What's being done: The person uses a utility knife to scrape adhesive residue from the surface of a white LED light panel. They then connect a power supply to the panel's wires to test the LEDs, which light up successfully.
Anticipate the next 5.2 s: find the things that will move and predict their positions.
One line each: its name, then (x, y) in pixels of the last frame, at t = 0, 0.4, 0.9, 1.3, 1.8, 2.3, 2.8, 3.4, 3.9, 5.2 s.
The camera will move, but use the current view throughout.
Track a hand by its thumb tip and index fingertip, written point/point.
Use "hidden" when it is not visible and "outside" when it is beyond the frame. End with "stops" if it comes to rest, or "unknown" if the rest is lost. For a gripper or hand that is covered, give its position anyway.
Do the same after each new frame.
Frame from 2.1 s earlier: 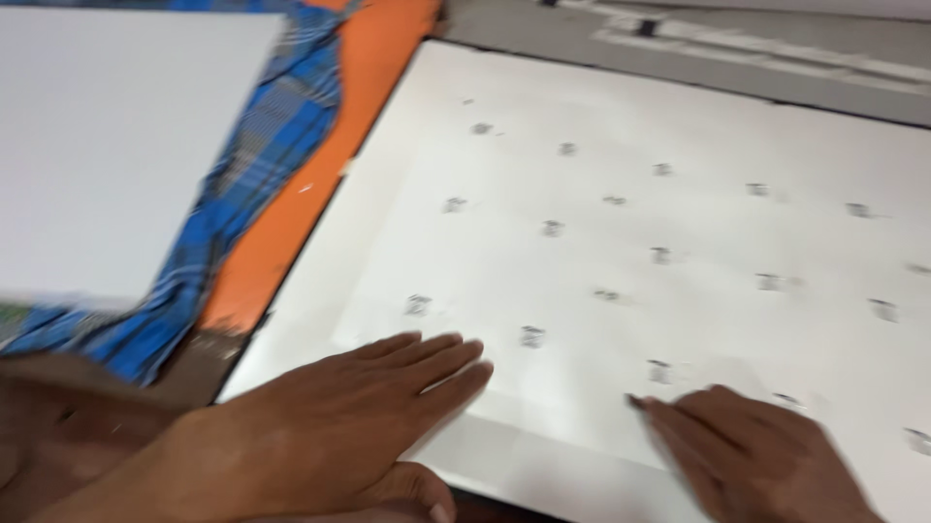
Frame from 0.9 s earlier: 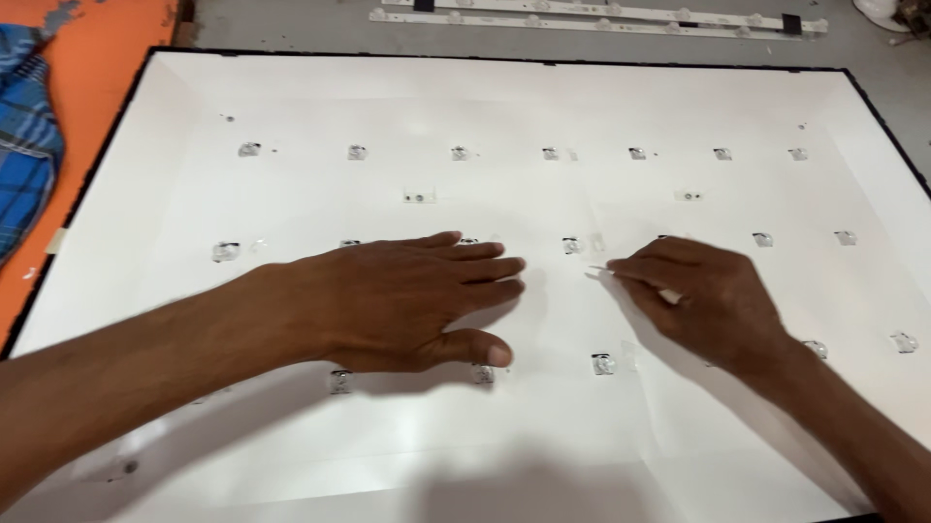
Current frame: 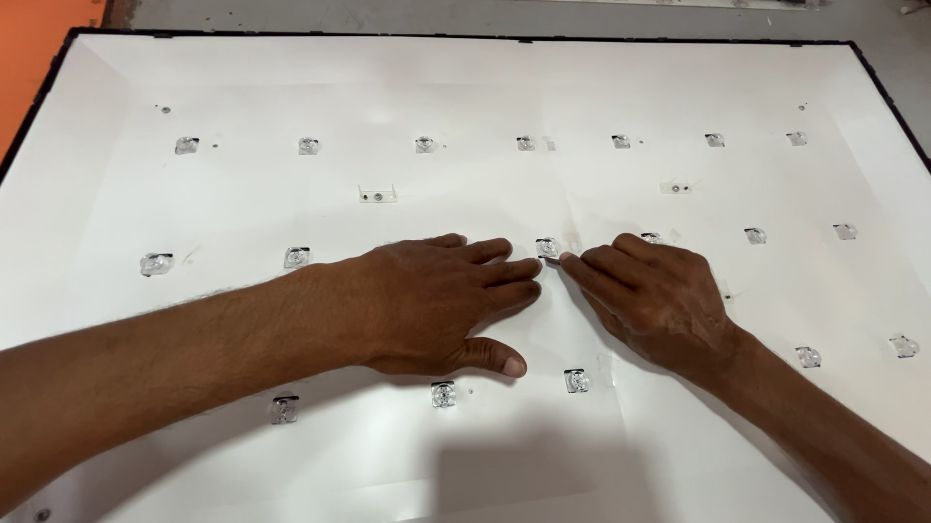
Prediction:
yellow utility knife: (582, 280) (581, 280) (579, 280) (579, 280) (586, 280) (589, 279) (594, 276) (611, 292) (601, 294) (603, 295)
right hand: (584, 284)/(569, 256) (584, 281)/(565, 254) (583, 281)/(561, 252) (582, 279)/(564, 255) (590, 282)/(570, 256) (592, 281)/(574, 256) (596, 272)/(579, 253) (582, 257)/(568, 251) stops

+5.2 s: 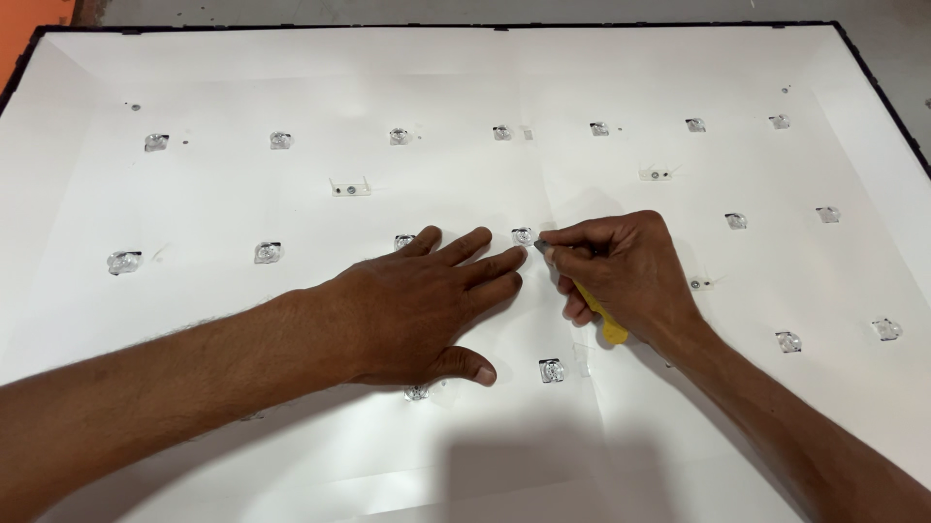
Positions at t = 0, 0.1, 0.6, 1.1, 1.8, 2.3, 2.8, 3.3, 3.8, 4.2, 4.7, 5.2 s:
yellow utility knife: (583, 292) (583, 292) (576, 298) (575, 299) (579, 298) (583, 295) (585, 296) (582, 295) (582, 295) (577, 280) (579, 264) (577, 263)

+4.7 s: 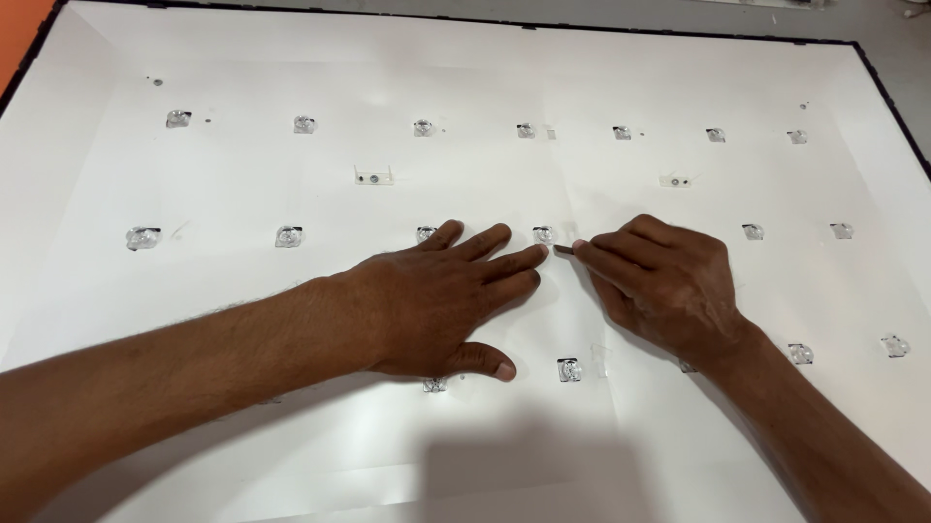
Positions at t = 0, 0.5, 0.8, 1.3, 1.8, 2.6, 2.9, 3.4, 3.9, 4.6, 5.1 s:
yellow utility knife: (599, 263) (597, 262) (595, 259) (596, 262) (592, 265) (589, 262) (586, 269) (590, 272) (600, 278) (594, 282) (591, 281)
left hand: (508, 376)/(523, 283) (506, 379)/(525, 283) (507, 378)/(525, 284) (507, 377)/(528, 282) (508, 377)/(530, 282) (509, 377)/(530, 282) (508, 379)/(527, 283) (513, 385)/(524, 289) (520, 391)/(520, 298) stops
right hand: (586, 257)/(579, 249) (595, 254)/(574, 246) (591, 250)/(571, 247) (587, 248)/(576, 247) (587, 254)/(576, 250) (594, 255)/(574, 247) (583, 263)/(573, 250) (592, 278)/(584, 256) (599, 270)/(588, 266) (590, 279)/(578, 265) (589, 281)/(581, 261)

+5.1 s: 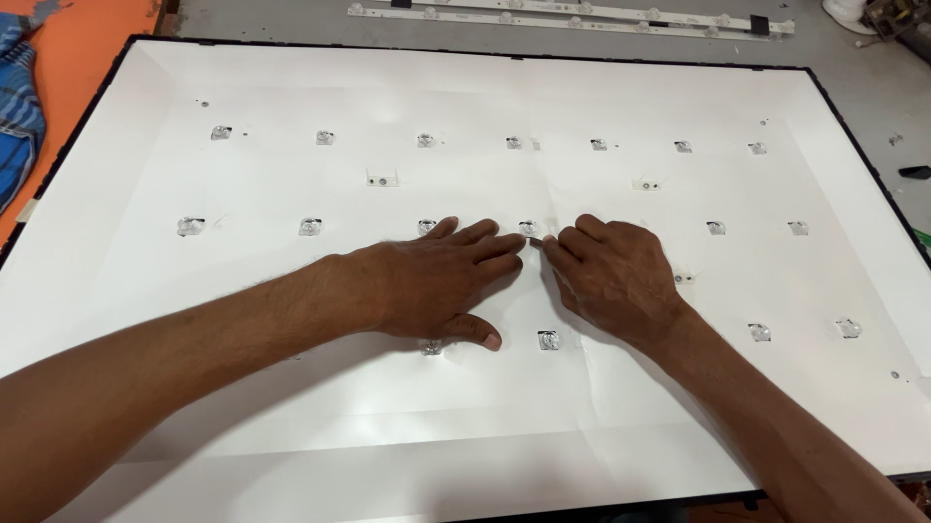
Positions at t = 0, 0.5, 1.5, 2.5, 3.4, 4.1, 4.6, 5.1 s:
yellow utility knife: (561, 259) (562, 262) (570, 260) (582, 265) (578, 272) (577, 271) (577, 271) (571, 275)
right hand: (560, 259)/(551, 241) (560, 254)/(553, 247) (568, 254)/(559, 243) (566, 224)/(557, 226) (558, 235)/(548, 239) stops

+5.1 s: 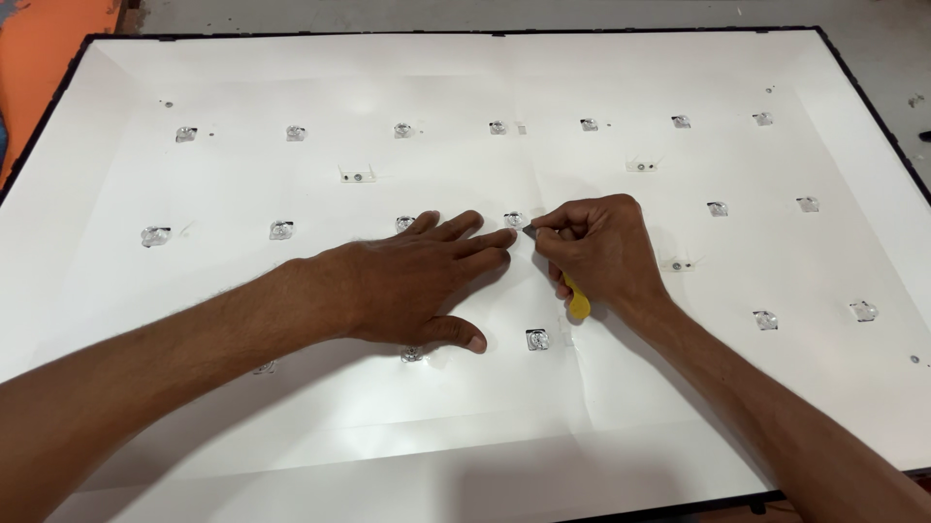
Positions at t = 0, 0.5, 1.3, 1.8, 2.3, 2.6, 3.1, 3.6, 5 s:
yellow utility knife: (560, 272) (563, 264) (545, 246) (538, 248) (538, 250) (538, 251) (543, 250) (652, 175) outside
left hand: (481, 349)/(494, 270) (479, 350)/(493, 270) (478, 352)/(498, 264) (477, 351)/(494, 266) (478, 351)/(495, 265) (478, 352)/(494, 267) (479, 353)/(496, 268) (499, 342)/(503, 268) (410, 506)/(396, 453)
right hand: (542, 236)/(533, 239) (538, 229)/(530, 234) (532, 241)/(531, 236) (532, 247)/(527, 239) (542, 249)/(530, 240) (537, 248)/(532, 243) (542, 240)/(538, 242) (628, 160)/(624, 154) outside

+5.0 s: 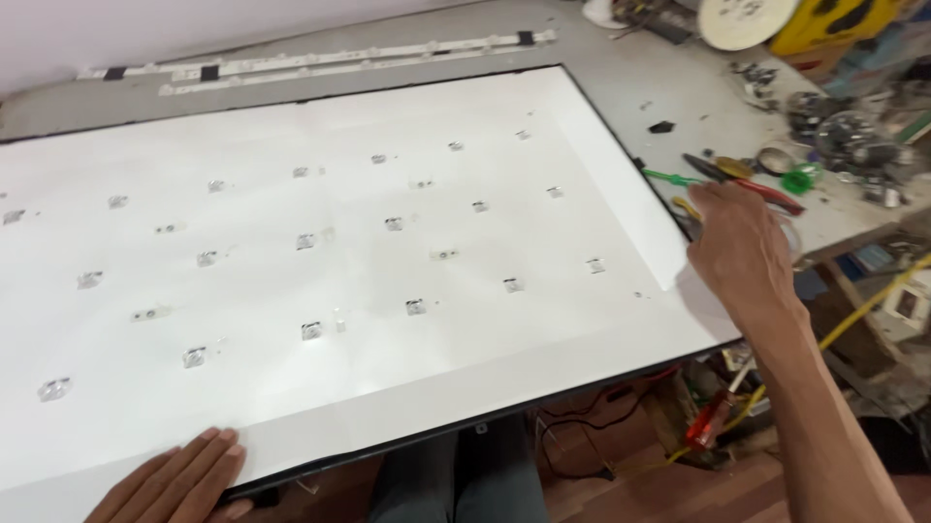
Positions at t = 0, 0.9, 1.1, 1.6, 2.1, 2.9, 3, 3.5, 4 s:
yellow utility knife: (688, 209) (640, 228) stops
left hand: (247, 497)/(233, 450) (208, 468)/(223, 415) (223, 469)/(234, 418) (267, 456)/(267, 419) (278, 461)/(281, 426) (232, 472)/(245, 433) (225, 474)/(234, 437) (208, 445)/(213, 421) (295, 513)/(289, 496)
right hand: (699, 228)/(676, 191) (608, 278)/(550, 250) (572, 230)/(526, 194) (548, 185)/(513, 162) (538, 159)/(520, 138) (497, 253)/(483, 186) (499, 240)/(488, 168) (463, 437)/(449, 435) (672, 383)/(672, 377)

